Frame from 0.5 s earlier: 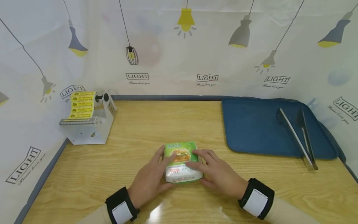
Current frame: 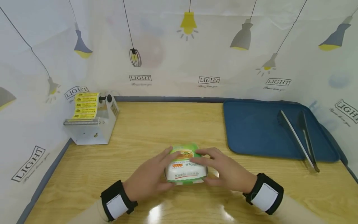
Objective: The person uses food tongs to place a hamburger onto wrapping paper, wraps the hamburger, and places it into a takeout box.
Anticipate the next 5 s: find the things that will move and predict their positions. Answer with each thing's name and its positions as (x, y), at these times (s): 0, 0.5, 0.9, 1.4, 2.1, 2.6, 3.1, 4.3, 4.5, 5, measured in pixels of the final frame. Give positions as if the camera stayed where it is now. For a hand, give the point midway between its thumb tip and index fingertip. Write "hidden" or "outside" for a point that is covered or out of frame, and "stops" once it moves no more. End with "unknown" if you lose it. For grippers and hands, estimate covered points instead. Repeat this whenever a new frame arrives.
right hand: (196, 167) (191, 162) (189, 160) (191, 163) (202, 163) (203, 162) (199, 159) (195, 164) stops

